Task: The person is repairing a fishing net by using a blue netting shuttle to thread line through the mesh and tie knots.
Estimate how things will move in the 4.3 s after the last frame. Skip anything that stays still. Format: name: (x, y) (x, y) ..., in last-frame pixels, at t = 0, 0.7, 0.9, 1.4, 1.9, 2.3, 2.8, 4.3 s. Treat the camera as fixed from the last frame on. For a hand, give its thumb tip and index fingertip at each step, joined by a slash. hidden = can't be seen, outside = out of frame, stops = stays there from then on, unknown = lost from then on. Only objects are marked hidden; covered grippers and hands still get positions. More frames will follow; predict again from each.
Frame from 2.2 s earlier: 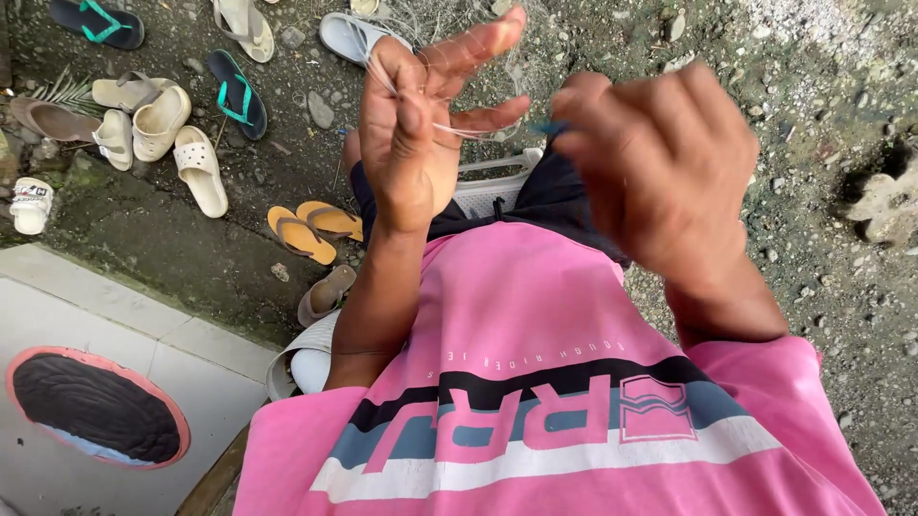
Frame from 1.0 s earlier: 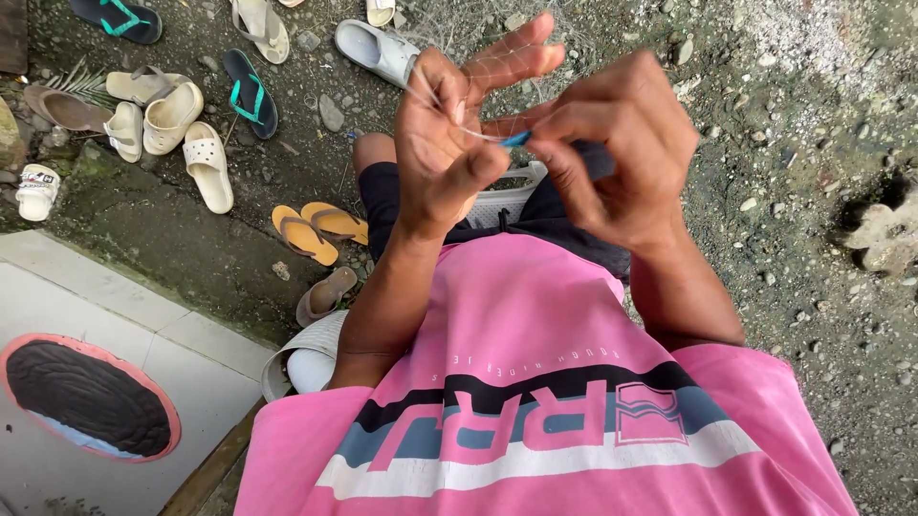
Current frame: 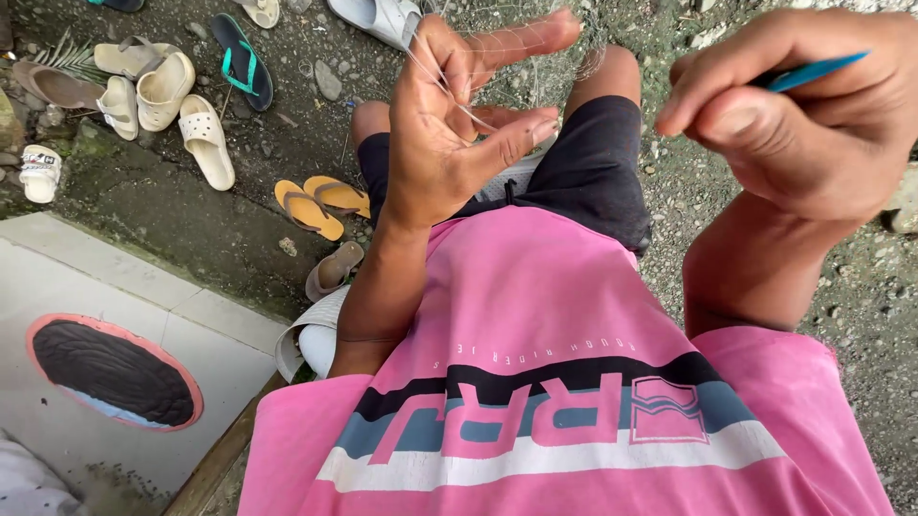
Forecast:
blue netting shuttle: (798, 76) (728, 271) (662, 345) (483, 312) (578, 86) (539, 123) (675, 80) (726, 161)
translucent fishing net with edge line: (516, 57) (513, 67) (515, 69) (518, 74) (507, 74) (508, 70) (515, 69) (501, 60)
left hand: (549, 117)/(467, 88) (534, 111)/(459, 87) (535, 113)/(462, 92) (489, 124)/(448, 90) (506, 112)/(464, 101) (513, 117)/(476, 102) (536, 129)/(472, 90) (510, 111)/(433, 87)
right hand: (710, 109)/(671, 91) (653, 292)/(606, 267) (611, 334)/(541, 309) (480, 334)/(435, 264) (590, 89)/(572, 58) (543, 137)/(544, 102) (624, 122)/(665, 76) (654, 197)/(628, 135)

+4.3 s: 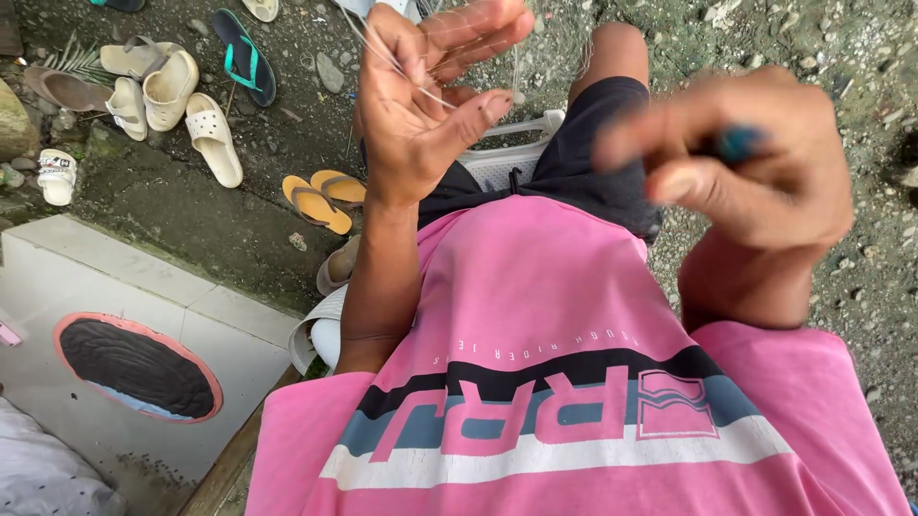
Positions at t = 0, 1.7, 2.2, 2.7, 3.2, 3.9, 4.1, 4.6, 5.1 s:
blue netting shuttle: (736, 142) (780, 76) (525, 61) (530, 47) (517, 68) (521, 71) (525, 70) (521, 59) (667, 159)
translucent fishing net with edge line: (495, 43) (462, 40) (463, 46) (459, 36) (451, 48) (442, 49) (444, 49) (443, 36) (499, 44)
left hand: (506, 97)/(426, 74) (372, 109)/(404, 65) (427, 81)/(416, 76) (371, 84)/(417, 72) (429, 187)/(402, 82) (424, 197)/(399, 85) (412, 189)/(401, 87) (450, 114)/(397, 88) (494, 95)/(400, 74)
right hand: (658, 183)/(630, 118) (574, 149)/(552, 139) (537, 43)/(539, 53) (545, 21)/(547, 41) (537, 50)/(526, 62) (518, 62)/(518, 68) (512, 71)/(517, 73) (509, 137)/(492, 117) (611, 165)/(589, 166)

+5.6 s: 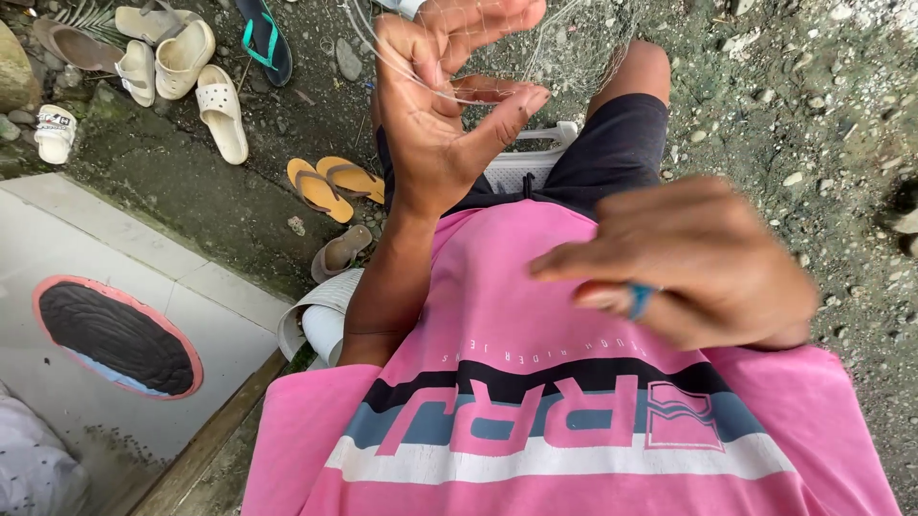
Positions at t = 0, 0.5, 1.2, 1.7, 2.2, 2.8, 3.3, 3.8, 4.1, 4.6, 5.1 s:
blue netting shuttle: (638, 298) (609, 339) (610, 313) (579, 207) (570, 213) (603, 211) (591, 230) (570, 244) (563, 249) (599, 240) (632, 152)
translucent fishing net with edge line: (545, 50) (546, 66) (536, 86) (559, 114) (569, 123) (588, 106) (576, 101) (570, 109) (570, 112) (574, 116) (575, 95)
left hand: (538, 84)/(445, 65) (518, 114)/(435, 97) (519, 128)/(442, 116) (518, 148)/(480, 146) (490, 152)/(490, 165) (529, 167)/(491, 150) (542, 161)/(499, 164) (526, 160)/(492, 168) (523, 161)/(490, 172) (530, 172)/(496, 176) (533, 153)/(494, 158)
right hand: (584, 299)/(541, 271) (546, 311)/(503, 302) (558, 293)/(521, 290) (548, 195)/(547, 179) (519, 206)/(516, 201) (561, 185)/(553, 172) (554, 195)/(553, 187) (547, 225)/(529, 188) (543, 212)/(527, 191) (559, 203)/(544, 198) (580, 153)/(567, 153)

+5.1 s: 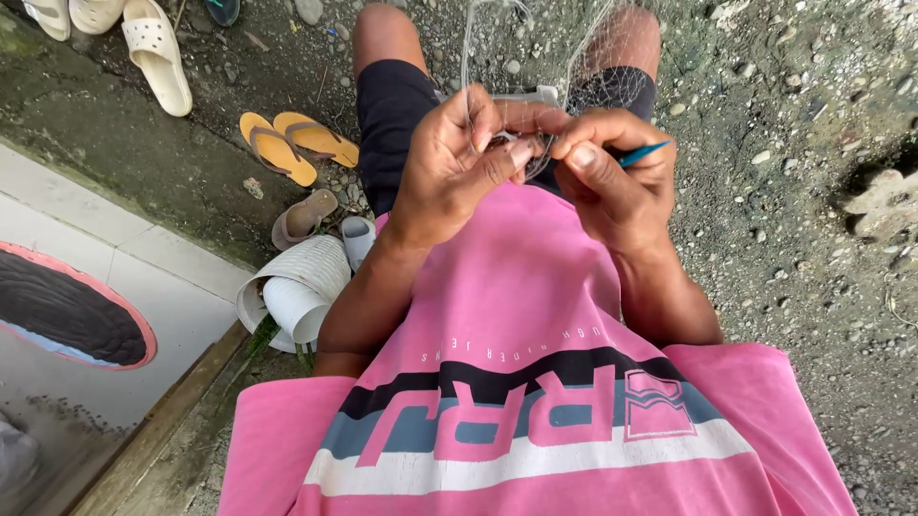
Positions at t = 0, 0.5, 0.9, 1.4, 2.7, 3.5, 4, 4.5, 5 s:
blue netting shuttle: (631, 155) (608, 348) (643, 115) (558, 122) (546, 296) (537, 192) (544, 182) (617, 155) (609, 153)
translucent fishing net with edge line: (574, 86) (575, 68) (566, 71) (576, 68) (562, 62) (593, 63) (594, 70) (593, 91) (571, 101)
left hand: (524, 151)/(479, 153) (541, 140)/(474, 123) (498, 96)/(490, 123) (509, 97)/(501, 128) (526, 86)/(536, 112) (538, 88)/(556, 111) (537, 91)/(546, 119) (569, 155)/(522, 128) (568, 170)/(511, 148)
right hand: (574, 153)/(560, 149) (568, 321)/(516, 289) (582, 120)/(579, 73) (545, 141)/(537, 106) (558, 318)/(554, 301) (529, 167)/(544, 122) (547, 160)/(558, 122) (639, 148)/(657, 140) (621, 135)/(634, 122)

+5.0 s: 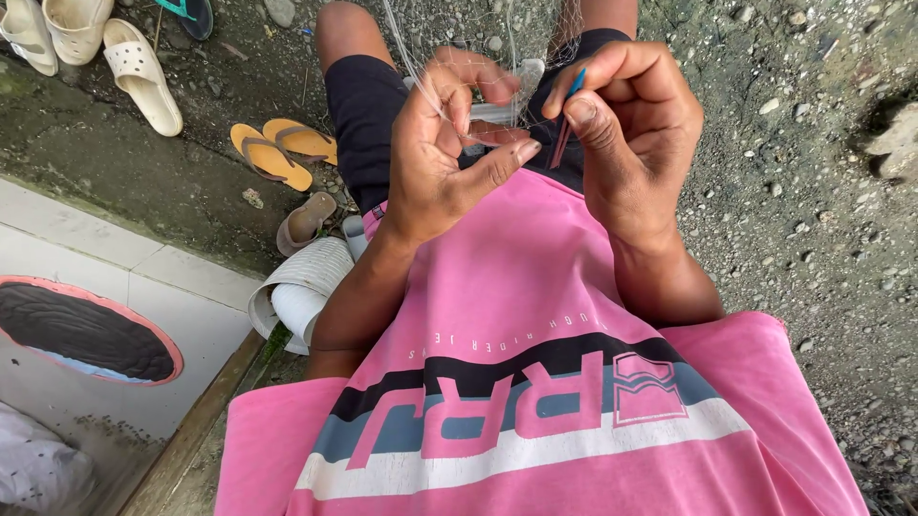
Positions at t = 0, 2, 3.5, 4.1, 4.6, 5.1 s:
blue netting shuttle: (567, 120) (644, 159) (572, 139) (525, 402) (569, 392) (569, 392)
translucent fishing net with edge line: (519, 69) (500, 66) (450, 67) (390, 104) (380, 105) (431, 91)
blue-handled scissors: hidden hidden hidden hidden (484, 156) (532, 149)
left hand: (527, 144)/(462, 127) (486, 99)/(448, 134) (444, 78)/(416, 71) (368, 157)/(349, 157) (369, 135)/(342, 133) (442, 130)/(399, 133)
right hand: (575, 100)/(591, 83) (569, 189)/(601, 135) (545, 227)/(537, 201) (569, 422)/(617, 398) (471, 138)/(472, 99) (508, 120)/(515, 109)

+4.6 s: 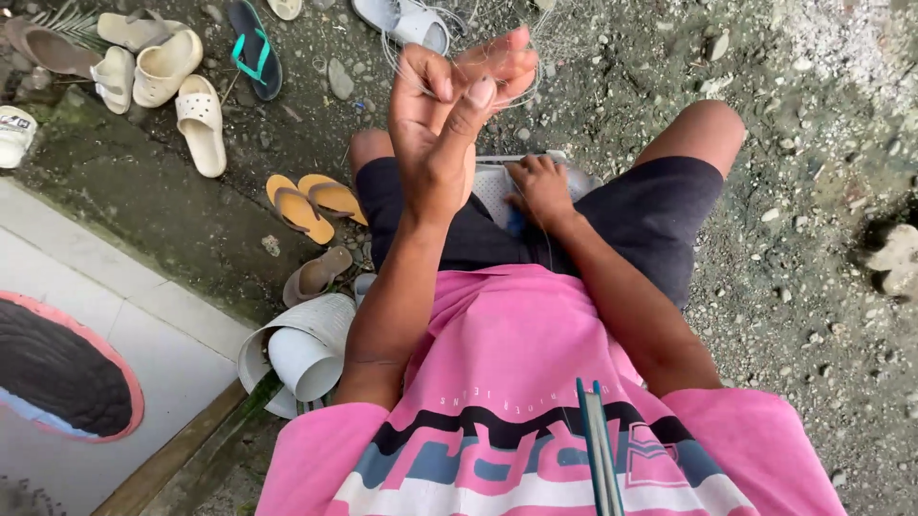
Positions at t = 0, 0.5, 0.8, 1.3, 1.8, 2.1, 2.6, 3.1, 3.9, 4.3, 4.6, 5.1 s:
translucent fishing net with edge line: (495, 64) (545, 54) (568, 59) (558, 60) (490, 100) (496, 69) (534, 9) (550, 44) (480, 191) (458, 231) (475, 234) (511, 276)
blue-handled scissors: (515, 218) (609, 148) (614, 121) (630, 148) (561, 146) (560, 164) hidden hidden hidden hidden hidden hidden
gray plastic stool: (509, 189) (509, 189) (509, 189) (509, 189) (509, 189) (509, 189) (536, 151) (511, 238) (475, 291) (461, 272) (465, 280) (500, 344)
left hand: (480, 87)/(447, 95) (548, 91)/(503, 96) (571, 98)/(530, 101) (486, 27)/(492, 34) (421, 101)/(425, 97) (410, 80)/(417, 74) (419, 39)/(426, 37) (440, 83)/(448, 78) (390, 210)/(391, 199) (381, 236)/(383, 223) (396, 246)/(400, 231) (479, 271)/(473, 265)
right hand: (504, 200)/(509, 165) (591, 117)/(598, 108) (591, 107)/(593, 86) (639, 62)/(613, 91) (553, 87)/(540, 96) (506, 154)/(507, 158) (495, 159)/(515, 178) (478, 236)/(492, 255) (467, 265)/(474, 260) (473, 289)/(471, 282) (482, 290)/(485, 287) (545, 278)/(557, 277)

